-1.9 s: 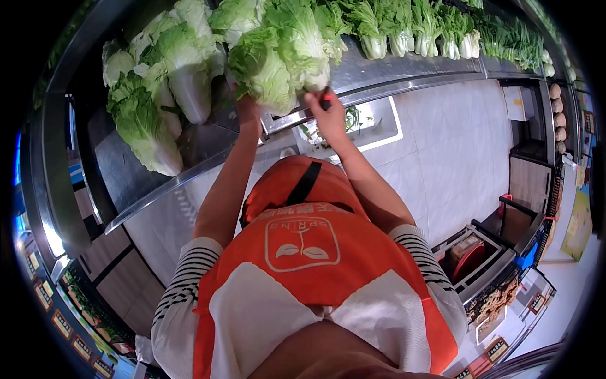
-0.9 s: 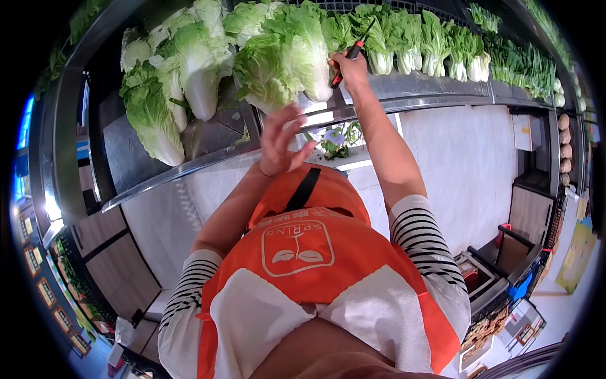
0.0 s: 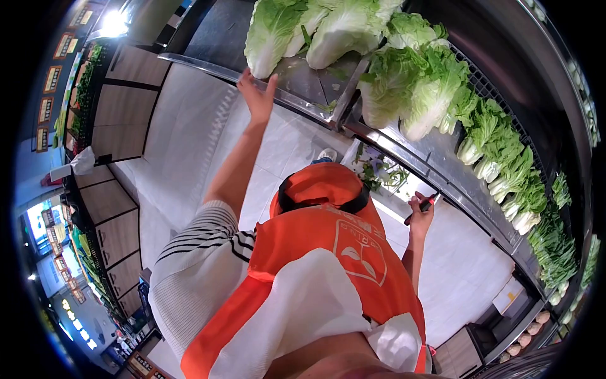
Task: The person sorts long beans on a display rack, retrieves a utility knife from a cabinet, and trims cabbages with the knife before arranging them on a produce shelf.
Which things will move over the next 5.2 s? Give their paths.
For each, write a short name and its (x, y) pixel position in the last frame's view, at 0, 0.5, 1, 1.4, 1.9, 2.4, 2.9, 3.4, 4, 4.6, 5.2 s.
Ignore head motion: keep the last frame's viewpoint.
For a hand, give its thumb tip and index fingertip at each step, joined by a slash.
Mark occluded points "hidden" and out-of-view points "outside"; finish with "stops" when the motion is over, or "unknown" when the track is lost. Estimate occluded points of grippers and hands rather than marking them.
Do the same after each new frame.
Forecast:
red and black utility knife: (423, 207) (408, 211) (421, 205) (416, 241) (389, 244) (385, 235) (386, 231) (407, 235) (387, 235) (389, 232) (390, 241)
napa cabbage: (270, 36) (267, 21) (302, 99) (388, 224) (381, 226) (373, 222) (370, 220) (378, 219) (376, 219) (371, 222) (376, 218)
left hand: (277, 78)/(250, 69) (277, 48)/(240, 31) (272, 79)/(315, 71) (348, 188)/(385, 172) (358, 196)/(381, 188) (355, 197)/(374, 194) (357, 199)/(366, 197) (361, 198)/(371, 193) (357, 197)/(371, 192) (358, 199)/(368, 198) (358, 193)/(374, 192)
right hand: (413, 197)/(418, 201) (399, 201)/(401, 209) (405, 198)/(409, 205) (399, 246)/(407, 240) (381, 256)/(391, 247) (378, 245)/(388, 241) (380, 240)/(389, 236) (401, 238)/(402, 234) (382, 247)/(391, 241) (385, 241)/(392, 236) (386, 253)/(391, 245)

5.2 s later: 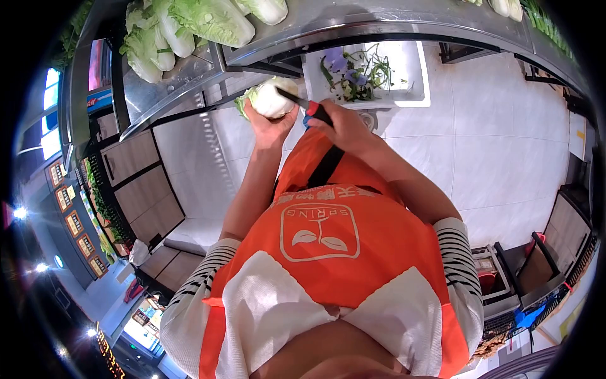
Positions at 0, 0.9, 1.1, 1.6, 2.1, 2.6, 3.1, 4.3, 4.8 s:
red and black utility knife: (311, 108) (351, 101) (316, 106) (334, 91) (325, 70) (342, 73) (380, 85) (339, 114) (323, 131)
napa cabbage: (270, 99) (267, 104) (268, 103) (258, 111) (225, 164) (232, 186) (214, 188) (112, 107) (117, 61)
left hand: (251, 96)/(272, 83) (248, 101)/(267, 87) (249, 100)/(270, 87) (240, 112)/(260, 98) (212, 168)/(229, 153) (222, 192)/(238, 177) (210, 189)/(219, 170) (119, 110)/(119, 111) (112, 55)/(107, 70)
right hand: (312, 122)/(326, 112) (344, 108)/(357, 107) (313, 120)/(328, 112) (328, 98)/(336, 105) (320, 76)/(334, 76) (337, 78)/(351, 72) (372, 94)/(379, 82) (327, 122)/(342, 121) (310, 136)/(326, 134)

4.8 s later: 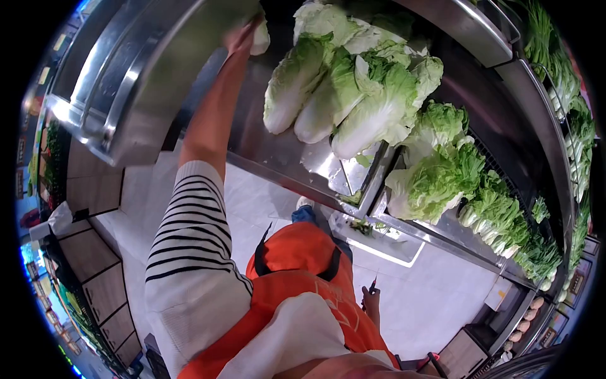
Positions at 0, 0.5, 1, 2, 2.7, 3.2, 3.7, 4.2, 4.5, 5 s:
red and black utility knife: (372, 288) (368, 297) (372, 281) (433, 301) (445, 324) (429, 326) (413, 327) (408, 323) (406, 314) (410, 322)
napa cabbage: (256, 33) (287, 17) (316, 49) stops
napa cabbage: (294, 83) (294, 83) (294, 83) (402, 266) (436, 313) (413, 326) (397, 324) (394, 327) (390, 320) (394, 323)
left hand: (263, 18)/(224, 18) (290, 19)/(261, 0) (278, 90)/(260, 66) (387, 276)/(412, 255) (413, 343)/(430, 323) (398, 333)/(423, 318) (400, 331)/(405, 308) (396, 333)/(401, 312) (391, 328)/(396, 305) (394, 330)/(401, 308)
right hand: (362, 287)/(370, 289) (359, 294)/(367, 297) (363, 280)/(370, 282) (427, 300)/(420, 292) (432, 333)/(432, 323) (427, 330)/(418, 323) (409, 335)/(414, 329) (403, 331)/(409, 325) (402, 321)/(406, 316) (410, 330)/(407, 325)

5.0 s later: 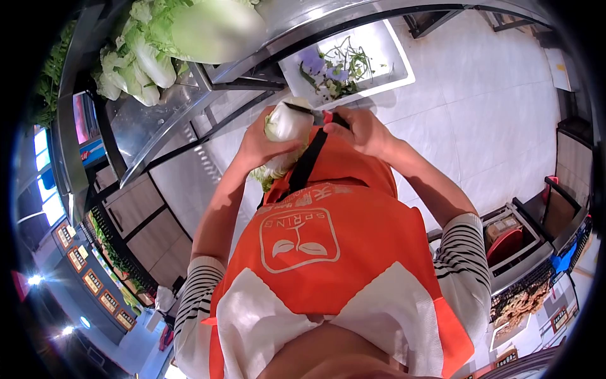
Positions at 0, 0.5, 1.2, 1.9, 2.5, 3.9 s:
red and black utility knife: (324, 117) (321, 117) (340, 113) (336, 108) (334, 98) (338, 112)
napa cabbage: (284, 135) (284, 139) (285, 144) (285, 140) (278, 137) (119, 109)
left hand: (300, 144)/(286, 111) (300, 151)/(285, 117) (301, 158)/(285, 123) (299, 157)/(287, 119) (293, 155)/(279, 119) (117, 115)/(118, 103)
right hand: (327, 126)/(343, 125) (322, 132)/(345, 125) (338, 123)/(354, 118) (334, 120)/(349, 116) (331, 112)/(344, 106) (337, 115)/(343, 122)

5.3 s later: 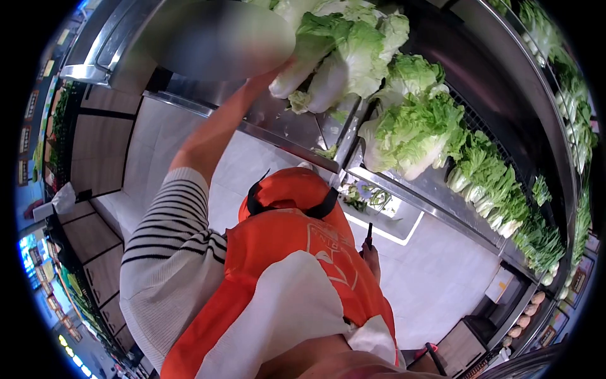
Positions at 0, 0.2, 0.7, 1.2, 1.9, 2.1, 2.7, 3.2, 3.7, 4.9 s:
red and black utility knife: (368, 239) (369, 245) (378, 258) (425, 251) (416, 268) (415, 271) (419, 277) (417, 271) (403, 276) (402, 280)
napa cabbage: (301, 62) (304, 62) (287, 67) (359, 184) (380, 223) (386, 223) (376, 226) (367, 247) (367, 260) (365, 265)
left hand: (292, 57)/(268, 34) (310, 76)/(282, 44) (288, 61)/(275, 52) (350, 192)/(369, 179) (389, 258)/(394, 229) (388, 271)/(396, 234) (388, 313)/(432, 297) (381, 274)/(391, 244) (384, 286)/(390, 257) (378, 291)/(385, 262)
right hand: (364, 242)/(363, 246) (366, 248)/(365, 253) (376, 257)/(372, 261) (412, 257)/(413, 249) (418, 274)/(403, 262) (415, 278)/(400, 269) (413, 286)/(404, 276) (411, 280)/(410, 273) (398, 288)/(408, 281) (399, 290)/(406, 283)

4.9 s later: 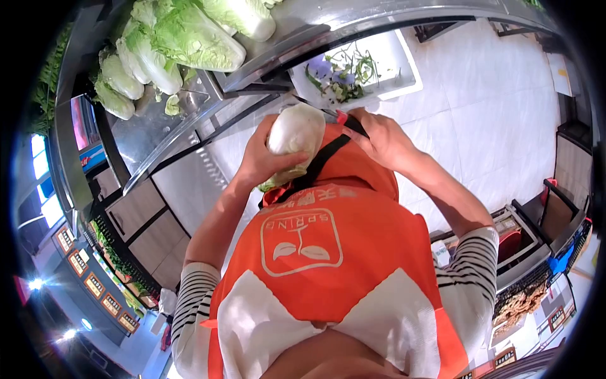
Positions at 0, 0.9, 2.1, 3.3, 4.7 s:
red and black utility knife: (339, 117) (346, 123) (358, 101) (262, 110) (126, 98)
napa cabbage: (292, 142) (287, 150) (204, 155) (108, 136) (115, 149)
left hand: (305, 158)/(290, 120) (300, 166)/(280, 127) (209, 165)/(190, 138) (124, 136)/(100, 125) (110, 162)/(113, 149)
right hand: (348, 133)/(356, 117) (352, 134)/(359, 121) (352, 103)/(359, 103) (255, 116)/(265, 122) (122, 109)/(129, 108)

